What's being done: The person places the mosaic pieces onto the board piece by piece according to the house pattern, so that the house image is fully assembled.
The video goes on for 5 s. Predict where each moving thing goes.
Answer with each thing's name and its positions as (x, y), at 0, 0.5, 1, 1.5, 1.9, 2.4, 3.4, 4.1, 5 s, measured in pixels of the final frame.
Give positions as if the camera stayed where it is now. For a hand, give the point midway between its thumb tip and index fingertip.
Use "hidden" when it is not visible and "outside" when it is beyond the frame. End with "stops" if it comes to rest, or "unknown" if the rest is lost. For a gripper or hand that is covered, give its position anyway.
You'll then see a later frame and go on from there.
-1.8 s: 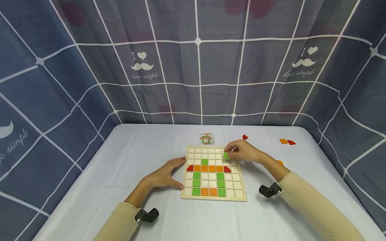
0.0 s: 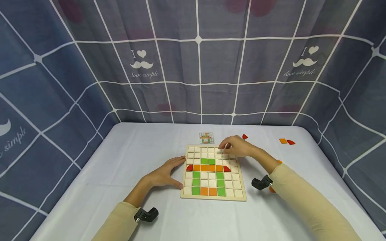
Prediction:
red quarter-circle tile: (245, 137) (245, 137) (244, 137) (245, 136) (238, 137) (228, 142) (199, 160) stops
right hand: (220, 152) (242, 137) (245, 137) (246, 137) (239, 138) (227, 144) (197, 162) (195, 163) (209, 157)

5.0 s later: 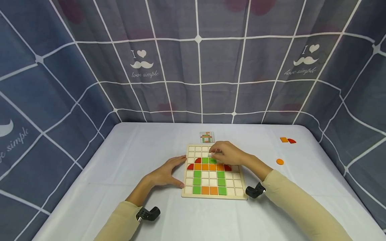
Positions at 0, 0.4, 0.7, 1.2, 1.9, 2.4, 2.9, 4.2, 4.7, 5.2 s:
red quarter-circle tile: (292, 141) (292, 141) (292, 141) (292, 141) (292, 141) (293, 141) (287, 138) (245, 145) (231, 154) (220, 158)
right hand: (209, 156) (231, 147) (246, 143) (275, 138) (293, 141) (293, 143) (285, 140) (243, 149) (228, 157) (217, 161)

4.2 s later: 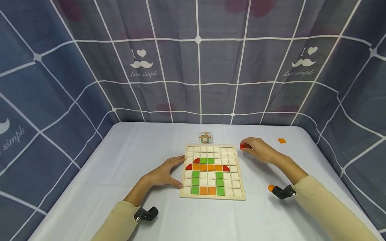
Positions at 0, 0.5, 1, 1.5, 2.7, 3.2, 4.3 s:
red quarter-circle tile: (243, 146) (229, 155) (218, 158) stops
right hand: (241, 150) (227, 158) (216, 161) (214, 162) (244, 146) (272, 138) (285, 143)

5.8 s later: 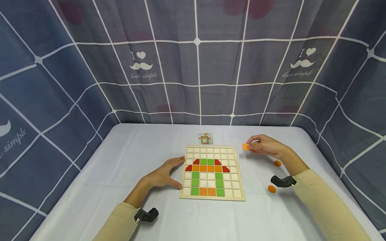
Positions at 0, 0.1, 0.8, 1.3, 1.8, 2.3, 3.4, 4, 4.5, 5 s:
orange square tile: (245, 147) (242, 148) (217, 152) (212, 154) stops
orange round tile: (272, 189) (272, 189) (272, 189) (272, 189) (272, 189) (272, 189) (272, 189) (272, 189) (271, 188) (264, 181)
right hand: (247, 148) (243, 149) (218, 153) (212, 154) (211, 155) (209, 156) (241, 160) (270, 184) (272, 192) (265, 181)

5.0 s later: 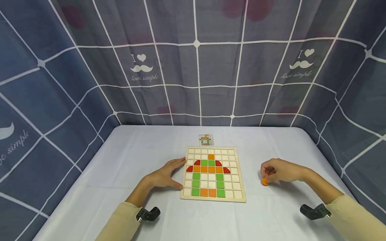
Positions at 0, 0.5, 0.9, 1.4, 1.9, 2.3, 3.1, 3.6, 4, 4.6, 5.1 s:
orange round tile: (265, 181) (248, 163) (235, 155) (220, 151) (212, 150) stops
right hand: (266, 182) (250, 164) (236, 156) (219, 152) (211, 150) (210, 152) (214, 149) (228, 150) (244, 150) (265, 156) (276, 166)

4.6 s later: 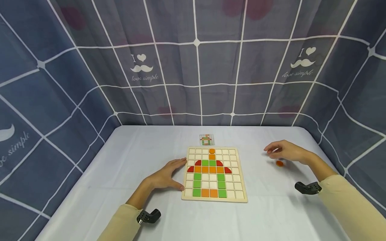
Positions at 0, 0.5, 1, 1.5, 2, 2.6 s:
orange round tile: (279, 163) (278, 162) (274, 161) (251, 156) (226, 151) (218, 150)
right hand: (267, 156) (278, 166) (273, 164) (251, 157) (226, 152) (217, 151)

